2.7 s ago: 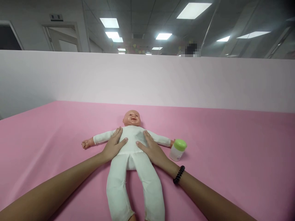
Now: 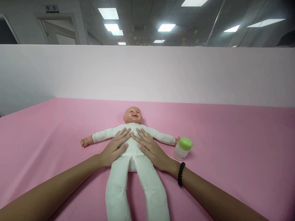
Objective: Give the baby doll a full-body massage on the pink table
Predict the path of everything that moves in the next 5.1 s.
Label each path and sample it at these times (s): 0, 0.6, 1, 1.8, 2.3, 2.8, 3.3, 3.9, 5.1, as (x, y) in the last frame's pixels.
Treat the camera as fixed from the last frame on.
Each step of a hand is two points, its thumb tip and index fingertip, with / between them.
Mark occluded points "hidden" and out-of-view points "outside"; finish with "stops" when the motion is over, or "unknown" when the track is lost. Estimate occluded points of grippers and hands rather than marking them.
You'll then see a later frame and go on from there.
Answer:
left hand: (129, 144)/(133, 133) (126, 145)/(134, 143) (129, 147)/(134, 133) (129, 145)/(136, 134) (130, 144)/(130, 129) (131, 142)/(136, 134) (132, 140)/(133, 126) (128, 141)/(132, 132) (127, 136)/(125, 131)
right hand: (138, 146)/(132, 134) (142, 145)/(134, 141) (138, 146)/(134, 132) (138, 146)/(132, 134) (139, 142)/(140, 128) (140, 141)/(133, 136) (138, 136)/(136, 124) (143, 138)/(137, 133) (142, 136)/(142, 127)

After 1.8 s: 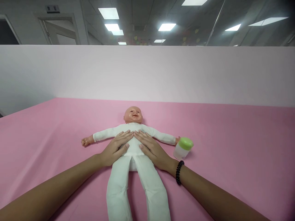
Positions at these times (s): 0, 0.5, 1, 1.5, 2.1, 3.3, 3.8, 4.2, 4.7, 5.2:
left hand: (129, 145)/(136, 134) (131, 144)/(131, 129) (132, 142)/(136, 133) (132, 139)/(133, 126) (128, 140)/(132, 132) (127, 136)/(126, 130) (127, 136)/(129, 131) (114, 133)/(118, 125) (100, 130)/(97, 125) (104, 123)/(101, 121)
right hand: (139, 146)/(132, 134) (139, 142)/(141, 128) (141, 141)/(134, 135) (138, 136)/(137, 124) (143, 138)/(137, 132) (143, 136)/(143, 127) (148, 132)/(145, 130) (160, 134)/(159, 129) (169, 130)/(172, 126) (172, 123)/(176, 117)

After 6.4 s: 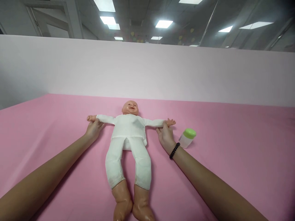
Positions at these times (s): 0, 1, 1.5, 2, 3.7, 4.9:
left hand: (101, 117)/(101, 116) (111, 121)/(109, 116) (102, 117)/(100, 116) (115, 130)/(119, 123) unknown
right hand: (163, 120)/(166, 117) (149, 124)/(150, 115) (159, 120)/(161, 118) (145, 131)/(138, 123) (160, 119)/(169, 114) (160, 119)/(167, 115)

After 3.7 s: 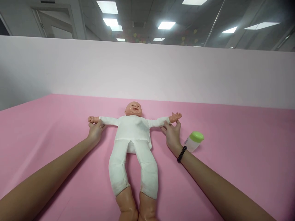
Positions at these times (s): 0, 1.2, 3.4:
right hand: (164, 121)/(173, 116) (165, 121)/(171, 117) (174, 124)/(175, 123)

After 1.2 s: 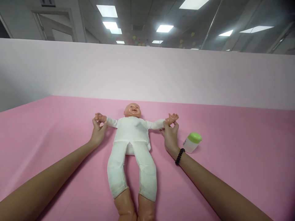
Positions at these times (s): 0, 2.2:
left hand: (108, 122)/(102, 118) (96, 125)/(94, 124)
right hand: (164, 122)/(170, 119) (173, 126)/(174, 124)

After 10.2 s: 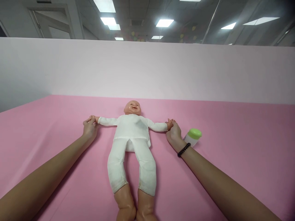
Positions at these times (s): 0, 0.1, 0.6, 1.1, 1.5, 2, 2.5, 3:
left hand: (97, 117)/(95, 120) (96, 116)/(95, 119) (106, 107)/(105, 107) (110, 112)/(108, 111) (112, 116)/(112, 109) (109, 145)/(111, 146) (102, 112)/(102, 112) (104, 109)/(102, 107)
right hand: (171, 122)/(171, 122) (171, 122)/(171, 121) (159, 108)/(160, 110) (152, 114)/(154, 116) (160, 117)/(162, 115) (161, 148)/(159, 151) (157, 114)/(157, 114) (158, 110)/(159, 108)

